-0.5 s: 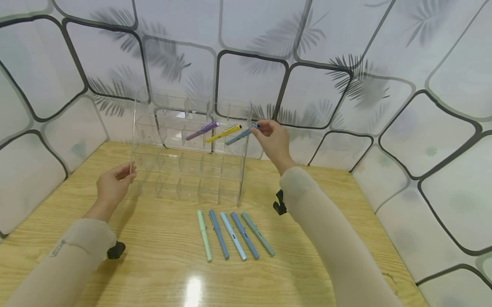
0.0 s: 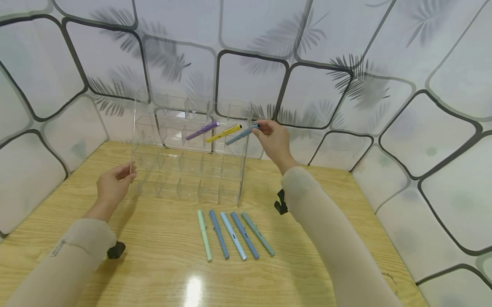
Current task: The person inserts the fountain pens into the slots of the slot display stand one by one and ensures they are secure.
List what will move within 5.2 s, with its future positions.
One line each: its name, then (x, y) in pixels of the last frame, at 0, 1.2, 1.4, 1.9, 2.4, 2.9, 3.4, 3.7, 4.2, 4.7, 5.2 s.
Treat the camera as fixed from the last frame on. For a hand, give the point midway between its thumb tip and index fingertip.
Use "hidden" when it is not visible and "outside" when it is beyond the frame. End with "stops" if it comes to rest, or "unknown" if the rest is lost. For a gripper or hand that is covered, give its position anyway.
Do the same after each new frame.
gray-green fountain pen: (258, 234) (258, 234) (258, 234) (258, 234) (258, 234) (258, 234) (259, 234) (260, 232) (259, 228) (251, 221) (244, 204)
right hand: (253, 127) (263, 140) (265, 152) (263, 183) (260, 204) (256, 219) (253, 225) (253, 225) (254, 214) (254, 214) (252, 200)

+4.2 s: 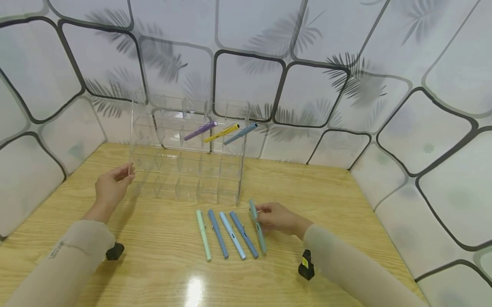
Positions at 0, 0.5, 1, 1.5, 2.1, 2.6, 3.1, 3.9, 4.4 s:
gray-green fountain pen: (258, 227) (249, 220) (242, 204) (236, 182) (221, 159) (215, 155) (207, 156) (199, 158) (199, 158)
right hand: (253, 214) (253, 213) (251, 200) (246, 181) (229, 159) (219, 153) (211, 154) (204, 153) (207, 150)

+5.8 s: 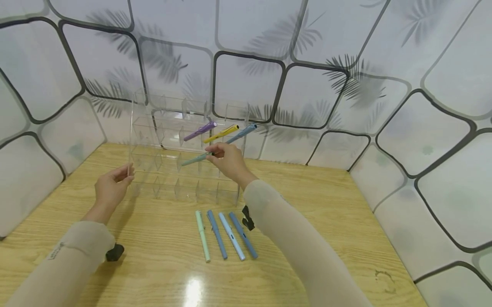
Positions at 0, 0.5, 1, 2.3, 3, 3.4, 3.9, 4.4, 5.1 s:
blue fountain pen: (243, 235) (243, 235) (243, 235) (243, 235) (243, 235) (245, 233) (243, 228) (233, 220) (238, 188)
right hand: (206, 154) (211, 151) (224, 161) (238, 214) (238, 226) (239, 225) (241, 214) (239, 213) (248, 183)

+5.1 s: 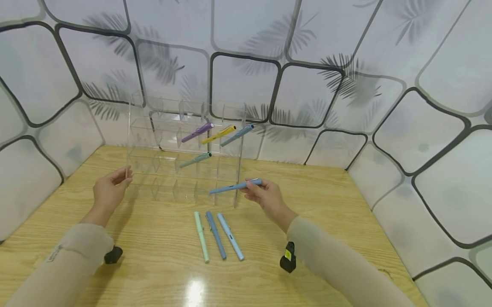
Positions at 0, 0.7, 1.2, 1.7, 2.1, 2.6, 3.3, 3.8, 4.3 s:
blue fountain pen: (236, 187) (239, 162) (230, 159) (220, 160) (216, 161) stops
right hand: (246, 182) (248, 159) (234, 156) (223, 156) (219, 157) (220, 158) (227, 156) stops

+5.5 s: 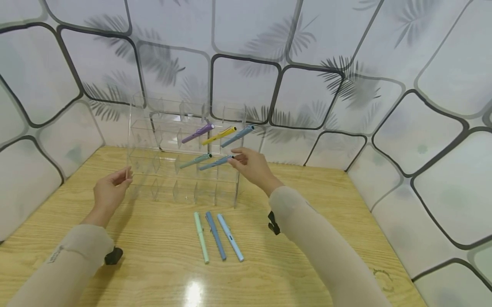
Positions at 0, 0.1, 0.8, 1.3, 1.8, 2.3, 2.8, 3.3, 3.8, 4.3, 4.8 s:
light blue fountain pen: (231, 237) (231, 237) (231, 237) (231, 237) (231, 237) (231, 237) (234, 233) (233, 227) (225, 221) (232, 197) (251, 172)
right hand: (229, 156) (230, 155) (243, 179) (237, 204) (229, 217) (226, 225) (227, 226) (229, 215) (230, 213) (239, 194) (258, 171)

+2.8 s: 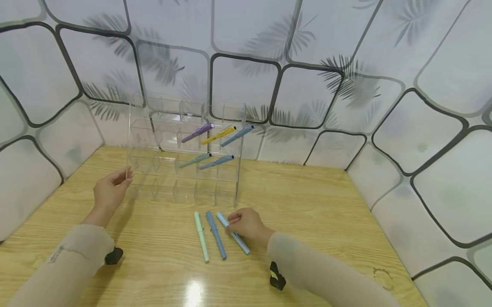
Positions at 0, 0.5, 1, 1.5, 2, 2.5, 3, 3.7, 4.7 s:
light blue fountain pen: (234, 233) (233, 227) (225, 221) (232, 196) (251, 172) (257, 163) (244, 162) (236, 162) (234, 163)
right hand: (227, 225) (229, 215) (230, 213) (239, 193) (258, 171) (262, 162) (249, 161) (239, 161) (243, 157)

